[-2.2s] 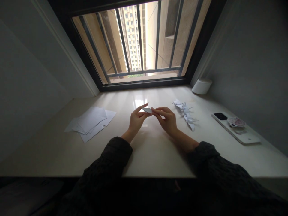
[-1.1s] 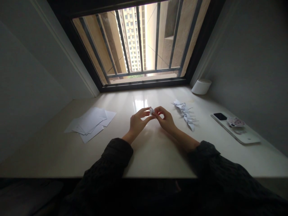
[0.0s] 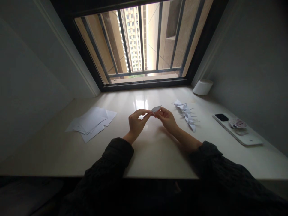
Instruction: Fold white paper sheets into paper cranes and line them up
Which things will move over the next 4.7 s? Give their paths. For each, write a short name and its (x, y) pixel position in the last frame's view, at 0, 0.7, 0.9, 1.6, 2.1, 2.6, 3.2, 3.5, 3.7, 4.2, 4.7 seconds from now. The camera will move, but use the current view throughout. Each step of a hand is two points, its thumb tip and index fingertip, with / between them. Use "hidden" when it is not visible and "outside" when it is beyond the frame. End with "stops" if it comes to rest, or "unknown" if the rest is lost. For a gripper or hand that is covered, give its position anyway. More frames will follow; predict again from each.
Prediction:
partly folded white paper crane: (156, 110) (152, 114) (151, 114) (150, 114) (148, 114) (148, 115) (149, 115) (150, 114) (151, 115) (152, 116) (153, 116)
right hand: (154, 113)/(154, 113) (153, 114)/(153, 113) (153, 115)/(153, 113) (152, 115)/(151, 111) (151, 117)/(150, 112) (151, 119)/(150, 112) (151, 120)/(150, 115) (152, 118)/(152, 116) (152, 118)/(151, 115) (152, 118)/(151, 116) (152, 118)/(151, 118)

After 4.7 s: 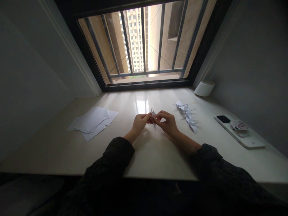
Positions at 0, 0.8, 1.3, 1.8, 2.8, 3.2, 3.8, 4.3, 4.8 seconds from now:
left hand: (153, 112)/(154, 118) (153, 113)/(155, 118) (151, 111)/(152, 118) (151, 112)/(154, 115) (152, 113)/(154, 114) (152, 113)/(149, 107) (151, 112)/(150, 113) (151, 112)/(150, 111) (150, 111)/(149, 111)
right hand: (152, 119)/(152, 119) (153, 118)/(152, 119) (152, 118)/(151, 116) (153, 116)/(153, 116) (155, 115)/(156, 114) (154, 115)/(156, 111) (153, 116)/(155, 112) stops

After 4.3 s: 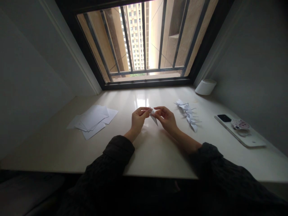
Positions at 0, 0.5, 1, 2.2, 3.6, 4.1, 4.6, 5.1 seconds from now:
right hand: (153, 115)/(155, 110) (152, 116)/(154, 109) (152, 116)/(152, 117) (154, 116)/(149, 112) (154, 116)/(152, 116) (153, 117)/(151, 116) (153, 115)/(152, 114) (154, 114)/(155, 113)

